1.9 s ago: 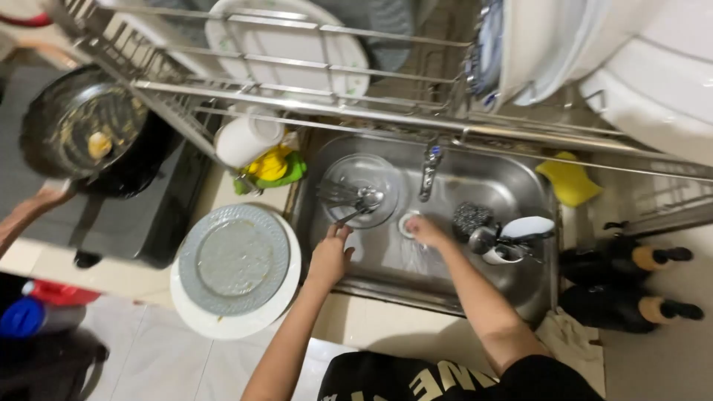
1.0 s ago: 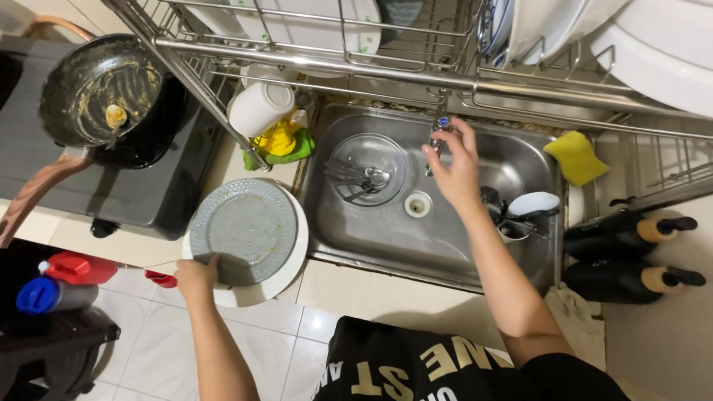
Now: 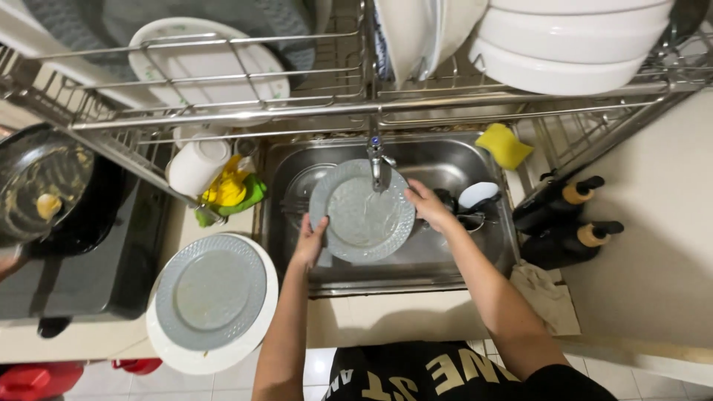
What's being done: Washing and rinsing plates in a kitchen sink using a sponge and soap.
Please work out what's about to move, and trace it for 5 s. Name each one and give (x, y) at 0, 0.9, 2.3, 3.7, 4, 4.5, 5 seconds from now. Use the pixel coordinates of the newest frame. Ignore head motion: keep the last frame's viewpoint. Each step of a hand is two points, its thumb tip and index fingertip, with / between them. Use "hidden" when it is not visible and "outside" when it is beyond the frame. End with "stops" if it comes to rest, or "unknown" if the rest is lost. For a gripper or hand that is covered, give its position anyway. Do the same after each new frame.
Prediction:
grey textured plate: (362, 211) (371, 215) (365, 195) (374, 204) (373, 202) (367, 208) (376, 204)
left hand: (327, 214)/(313, 211) (364, 210)/(360, 207) (378, 224)/(359, 206) (356, 203)/(358, 202) (348, 211)/(342, 203) (340, 201)/(342, 208) (349, 201)/(349, 200)
right hand: (402, 188)/(404, 180) (374, 192)/(383, 177) (394, 209)/(411, 193) (378, 191)/(375, 185) (398, 206)/(408, 204) (361, 209)/(362, 192) (360, 195)/(358, 180)

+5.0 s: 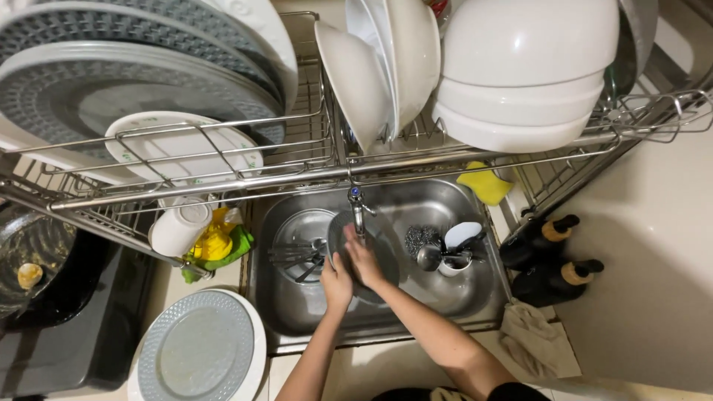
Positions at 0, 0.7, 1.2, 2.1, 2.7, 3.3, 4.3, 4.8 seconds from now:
grey textured plate: (363, 253) (356, 248) (343, 254) (359, 264) (357, 253) (385, 227) (318, 252) (306, 243)
left hand: (335, 252)/(337, 250) (327, 252)/(329, 250) (302, 250)/(298, 246) (386, 262)/(391, 259) (390, 231)/(376, 218) (387, 253)/(381, 230) (250, 327)/(244, 307) (184, 373)/(143, 381)
right hand: (348, 244)/(345, 229) (345, 266)/(340, 248) (380, 243)/(378, 251) (399, 243)/(398, 247) (405, 238)/(402, 236) (435, 227)/(433, 221) (356, 251)/(374, 249) (304, 303)/(307, 290)

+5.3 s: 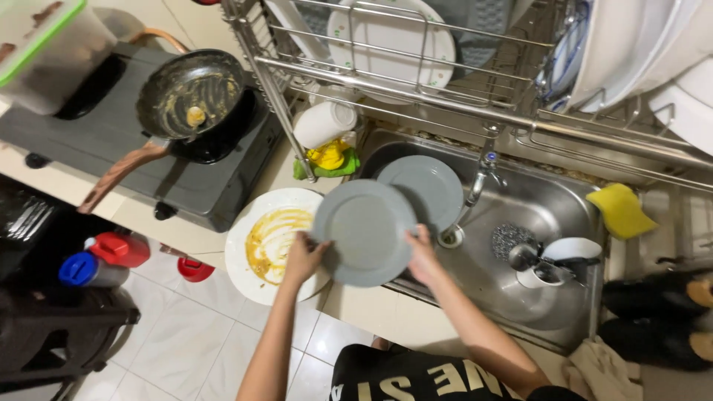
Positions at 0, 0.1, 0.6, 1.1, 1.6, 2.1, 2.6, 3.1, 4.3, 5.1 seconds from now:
grey textured plate: (364, 233) (395, 228) (439, 230) (452, 224) (455, 216) (484, 221) (494, 234) (452, 225) (462, 207) (438, 223)
white cup with utensils: (539, 275) (539, 275) (539, 275) (539, 275) (539, 275) (539, 275) (539, 275) (541, 283) (554, 276) (554, 276)
left hand: (329, 242)/(310, 238) (355, 235)/(344, 229) (482, 233)/(475, 209) (502, 228)/(484, 207) (491, 243)/(503, 225) (465, 230)/(453, 205) (467, 206)/(452, 202) (438, 189)/(423, 191) (449, 218)/(418, 210) (483, 221)/(472, 191)
right hand: (404, 231)/(409, 228) (438, 226)/(443, 225) (498, 230)/(498, 235) (514, 229)/(513, 234) (523, 219)/(519, 225) (539, 238)/(542, 234) (558, 258)/(556, 251) (534, 280)/(544, 273) (496, 231)/(496, 238) (505, 215)/(497, 234)

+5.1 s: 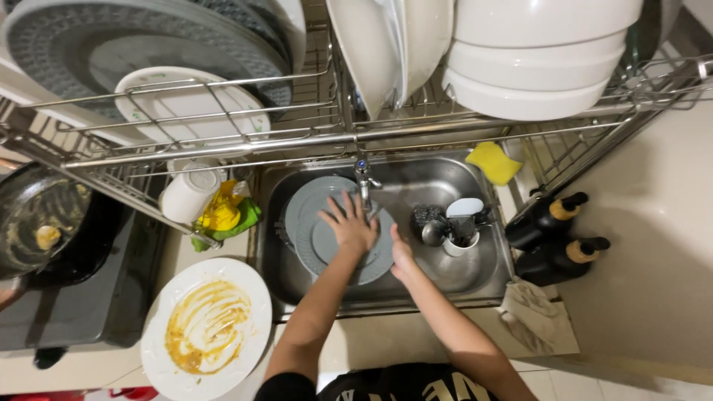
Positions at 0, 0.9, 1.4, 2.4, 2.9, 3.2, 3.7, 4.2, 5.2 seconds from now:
grey textured plate: (346, 236) (361, 208) (338, 215) (338, 229) (345, 236) (351, 239) (345, 237) (332, 234) (314, 224)
left hand: (376, 221)/(358, 197) (371, 259)/(382, 240) (316, 218)/(290, 195) (290, 252)/(293, 233) (378, 243)/(376, 220) (385, 241)/(384, 218) (389, 230)/(384, 222) (315, 208)/(283, 187) (315, 281)/(310, 273)
right hand: (385, 211)/(393, 228) (409, 201)/(409, 204) (388, 213)/(396, 219) (385, 209)/(385, 204) (394, 212)/(398, 214) (398, 216)/(402, 218) (389, 215)/(390, 217) (381, 217)/(383, 219) (358, 211)/(371, 209)

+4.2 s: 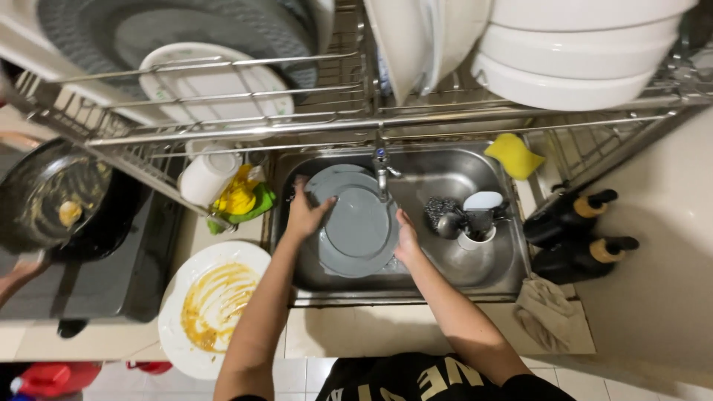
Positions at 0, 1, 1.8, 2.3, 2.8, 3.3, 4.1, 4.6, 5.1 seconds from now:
grey textured plate: (355, 224) (334, 212) (299, 202) stops
large white plate: (215, 309) (215, 309) (219, 309) (253, 300) (366, 218) (377, 215) (377, 232) stops
left hand: (334, 196)/(303, 174) (331, 270)/(326, 262) (198, 339)/(185, 330) (202, 348)/(195, 350) (323, 249)/(321, 245) (334, 238)/(317, 226) (383, 204)/(350, 200) (404, 200)/(377, 190) (367, 193)/(338, 201)
right hand: (399, 208)/(400, 210) (375, 201)/(387, 200) (300, 264)/(306, 246) (296, 259)/(296, 262) (402, 191)/(405, 192) (409, 177)/(408, 183) (408, 190)/(407, 199) (406, 191)/(405, 201) (408, 192)/(409, 205)

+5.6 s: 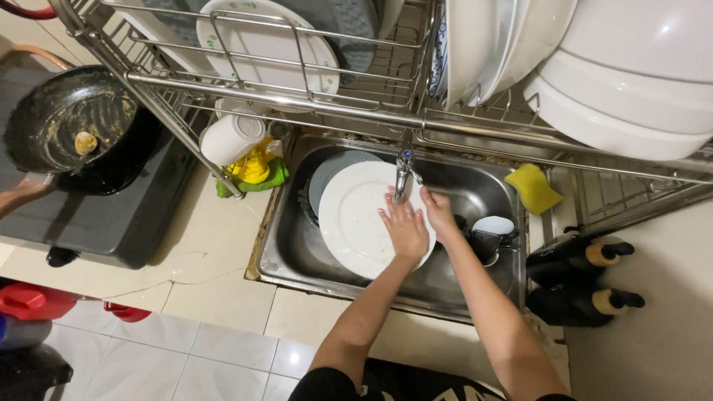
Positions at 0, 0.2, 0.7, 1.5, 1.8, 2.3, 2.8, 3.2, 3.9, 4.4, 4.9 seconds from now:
large white plate: (377, 219) (379, 204) (375, 215) (391, 219) (388, 219) (388, 204) (379, 204) (357, 234) (379, 198) (350, 201) (326, 196)
left hand: (417, 210)/(403, 195) (422, 242)/(415, 216) (379, 183)/(350, 173) (408, 192)/(378, 183) (417, 196)/(394, 183) (422, 247)/(419, 222) (396, 226)/(379, 203) (390, 192)/(372, 174) (376, 259)/(384, 237) (321, 183)/(315, 172) (295, 179)/(292, 165)
right hand: (424, 189)/(420, 201) (430, 177)/(419, 188) (424, 187)/(419, 196) (428, 180)/(424, 190) (429, 182)/(426, 191) (438, 180)/(430, 188) (433, 189)/(422, 200) (416, 207)/(403, 225) (439, 181)/(424, 201) (409, 194)/(394, 209) (428, 182)/(418, 185)

